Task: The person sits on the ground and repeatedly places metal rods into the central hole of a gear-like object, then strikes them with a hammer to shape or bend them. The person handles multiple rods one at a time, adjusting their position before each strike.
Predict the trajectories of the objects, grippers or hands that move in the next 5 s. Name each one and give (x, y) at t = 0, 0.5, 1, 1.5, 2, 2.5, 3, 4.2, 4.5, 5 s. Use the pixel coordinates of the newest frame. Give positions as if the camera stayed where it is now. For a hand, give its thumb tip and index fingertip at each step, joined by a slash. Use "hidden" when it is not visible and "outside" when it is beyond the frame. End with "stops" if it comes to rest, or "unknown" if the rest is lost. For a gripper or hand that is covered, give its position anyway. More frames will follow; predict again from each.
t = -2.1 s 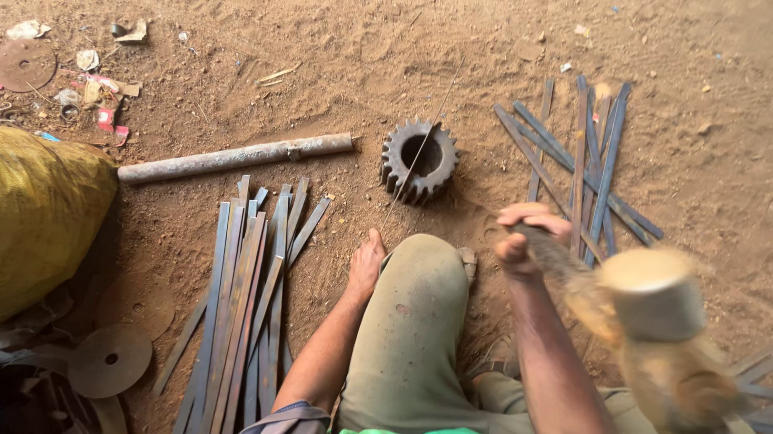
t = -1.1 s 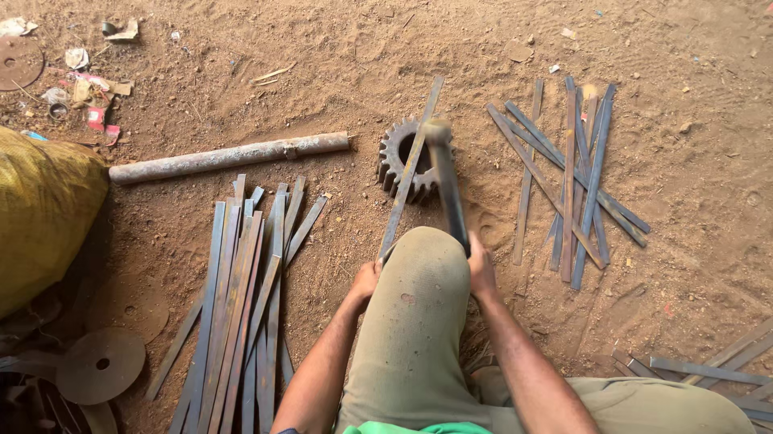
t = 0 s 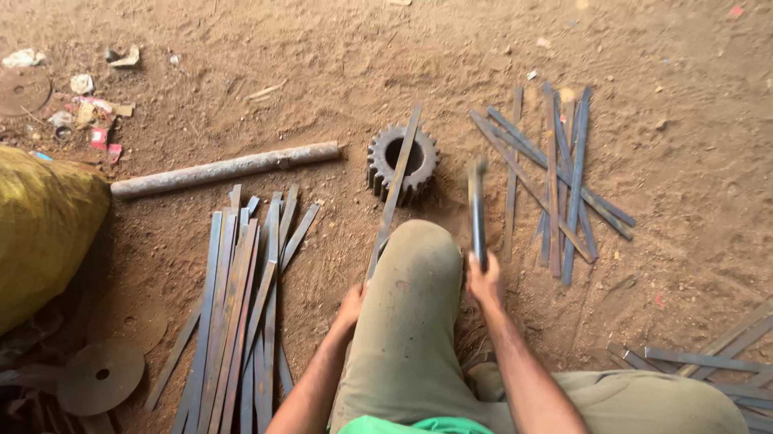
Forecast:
ball-peen hammer: (477, 213) (488, 256) (467, 215) (434, 188) (431, 179) (442, 152) (479, 209) (483, 207) (598, 252) (505, 119)
flat steel strip: (394, 193) (422, 138) (404, 147) (404, 155) (401, 180) (393, 211) (396, 201) (407, 138) (406, 152) (390, 185)
left hand: (371, 284)/(371, 292) (417, 147)/(440, 170) (383, 224)/(389, 238) (385, 241)/(390, 261) (379, 272)/(387, 285) (366, 304)/(374, 321) (377, 291)/(365, 297) (370, 223)/(365, 218) (367, 237)/(368, 245) (353, 265)/(356, 270)
right hand: (471, 258)/(475, 254) (477, 285)/(478, 291) (463, 282)/(472, 268) (460, 248)/(463, 240) (452, 239)/(456, 229) (447, 228)/(461, 218) (473, 263)/(479, 259) (474, 263)/(478, 263) (491, 226)/(493, 232) (484, 214)/(493, 200)

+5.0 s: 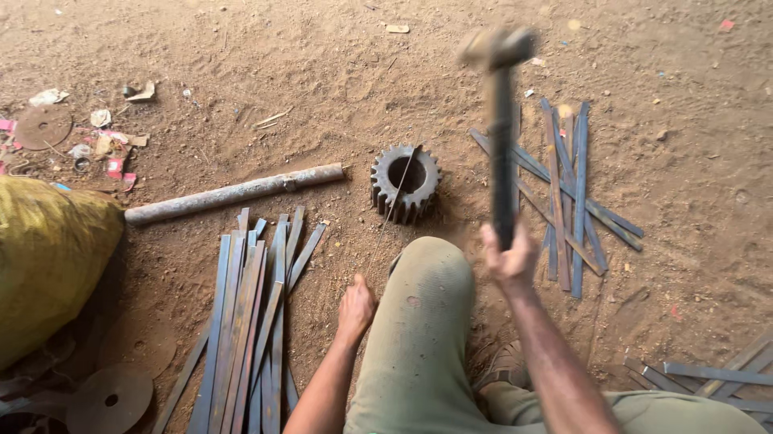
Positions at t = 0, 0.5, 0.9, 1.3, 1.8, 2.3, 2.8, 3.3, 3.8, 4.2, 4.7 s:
ball-peen hammer: (501, 135) (467, 174) (483, 225) (503, 263) (490, 256) (489, 257) (490, 255) (490, 255) (489, 255) (490, 255) (458, 193)
flat steel strip: (394, 203) (389, 231) (385, 234) (441, 49) (407, 156) (426, 147) (438, 134) (442, 133) (441, 131) (412, 153) (411, 158)
left hand: (360, 283)/(363, 288) (356, 329)/(352, 337) (362, 323)/(355, 332) (407, 156)/(392, 149) (402, 217)/(404, 226) (419, 170)/(443, 176) (436, 148)/(460, 157) (430, 145)/(462, 159) (442, 146)/(457, 153) (386, 211)/(386, 219) (390, 238)/(388, 256)
right hand: (486, 228)/(494, 213) (461, 230)/(468, 228) (478, 277)/(491, 270) (490, 300)/(505, 300) (481, 296)/(496, 291) (476, 301)/(495, 297) (478, 299)/(490, 307) (477, 296)/(491, 305) (475, 296)/(490, 304) (482, 296)/(488, 303) (460, 256)/(466, 240)

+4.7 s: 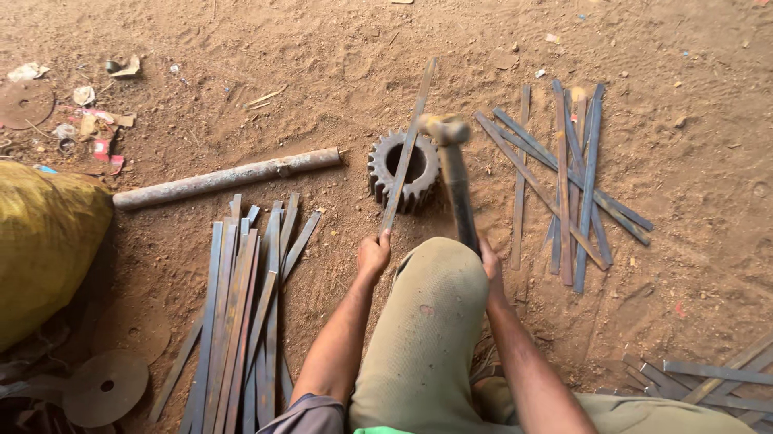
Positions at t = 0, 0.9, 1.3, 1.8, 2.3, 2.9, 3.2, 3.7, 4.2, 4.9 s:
ball-peen hammer: (458, 187) (441, 168) (444, 185) (500, 253) (499, 258) (550, 169) (463, 189) (497, 254) (505, 264) hidden
flat steel strip: (409, 147) (385, 224) (382, 235) (404, 164) (423, 133) (420, 130) (422, 134) (408, 139) (573, 187) (573, 187)
left hand: (387, 230)/(384, 248) (358, 316)/(358, 337) (355, 334)/(352, 356) (391, 205)/(408, 228) (419, 141)/(450, 163) (375, 217)/(374, 223) (375, 214)/(376, 222) (397, 211)/(391, 211) (444, 217)/(435, 216) (275, 402)/(242, 413)
right hand: (458, 252)/(465, 236) (450, 235)/(466, 209) (453, 237)/(467, 214) (489, 281)/(495, 273) (485, 284)/(482, 286) (503, 248)/(512, 242) (464, 244)/(463, 238) (487, 299)/(500, 299) (489, 298)/(497, 304) (486, 296)/(489, 291)

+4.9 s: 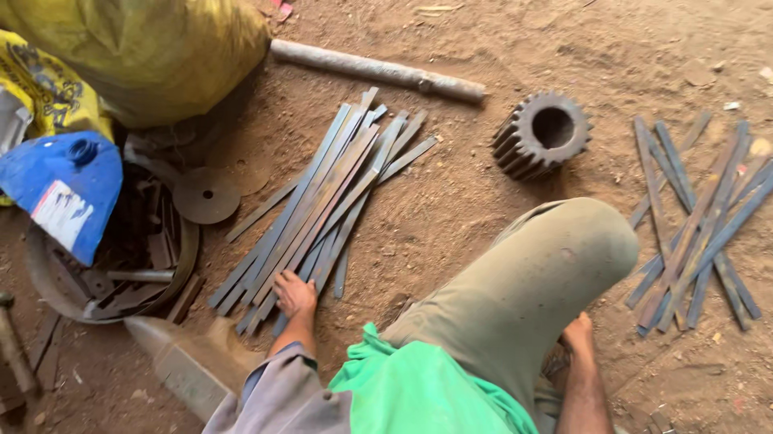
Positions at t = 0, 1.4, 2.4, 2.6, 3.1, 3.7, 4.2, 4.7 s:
ball-peen hammer: hidden (588, 270) (575, 277) (578, 277) (573, 284) (581, 290) (581, 292) (573, 303)
flat steel strip: (353, 211) (476, 162) (638, 64) (625, 73) (525, 143) outside (570, 126) (577, 137)
left hand: (314, 278)/(286, 271) (409, 256)/(404, 273) (622, 79)/(647, 102) (607, 91)/(627, 112) (456, 216)/(452, 226) (595, 42)/(570, 66) (526, 173)/(516, 192) (566, 136)/(577, 165)
right hand: (553, 296)/(556, 294) (557, 294)/(559, 302) (569, 287)/(552, 293) (558, 284)/(553, 294) (547, 295)/(549, 303) (552, 292)/(551, 303) (556, 295)/(552, 303) (547, 310)/(540, 317)

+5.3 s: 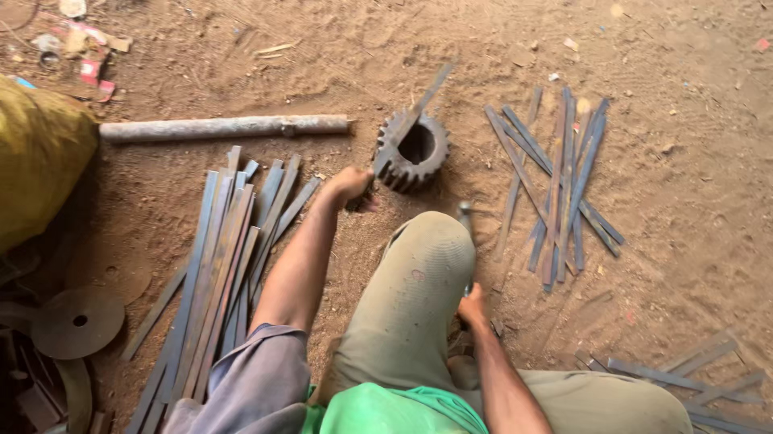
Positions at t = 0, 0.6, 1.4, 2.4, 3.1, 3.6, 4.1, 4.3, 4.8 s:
ball-peen hammer: (467, 235) (532, 182) (433, 146) (457, 162) (511, 249) (497, 247) (494, 231) (488, 191) (450, 160)
flat steel strip: (408, 124) (403, 106) (377, 169) (380, 183) (433, 125) (432, 111) (430, 124) (416, 119) (419, 121)
left hand: (372, 170)/(375, 186) (366, 185)/(370, 208) (355, 240)/(357, 264) (349, 314)/(350, 321) (422, 138)/(453, 151) (425, 130)/(449, 136) (428, 176)/(435, 179) (406, 199)/(413, 206) (397, 209)/(396, 222)
right hand: (447, 282)/(467, 279) (471, 199)/(465, 188) (426, 211)/(431, 219) (456, 204)/(453, 217) (488, 264)/(482, 274) (482, 251)/(474, 259) (466, 259)/(472, 261) (468, 243)/(474, 233) (456, 222)/(462, 207)

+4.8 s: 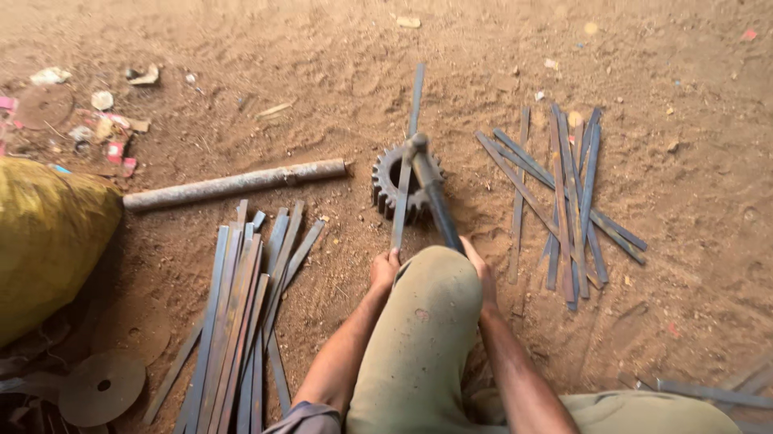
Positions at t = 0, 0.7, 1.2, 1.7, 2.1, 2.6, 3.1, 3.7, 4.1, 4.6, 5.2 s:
ball-peen hammer: (435, 195) (450, 207) (500, 264) (499, 267) (476, 213) (444, 182) (442, 192) (491, 266) (490, 264) (489, 255) (485, 183)
flat steel strip: (407, 160) (408, 179) (432, 148) (422, 149) (415, 175) (406, 202) (396, 235) (411, 171) (434, 142) (415, 151) (397, 207)
left hand: (394, 247)/(395, 260) (387, 261)/(378, 264) (422, 171)/(445, 185) (411, 197)/(418, 205) (393, 262)/(397, 277) (385, 274)/(386, 282) (372, 335)/(369, 339) (399, 218)/(413, 230) (428, 156)/(451, 168) (395, 220)/(394, 225) (368, 287)/(366, 291)
right hand: (448, 255)/(453, 240) (465, 272)/(475, 257) (479, 301)/(492, 305) (475, 303)/(484, 309) (473, 279)/(481, 268) (456, 251)/(461, 238) (453, 254)/(457, 242) (481, 287)/(476, 293) (486, 279)/(475, 288) (472, 282)/(473, 290) (464, 254)/(469, 257)

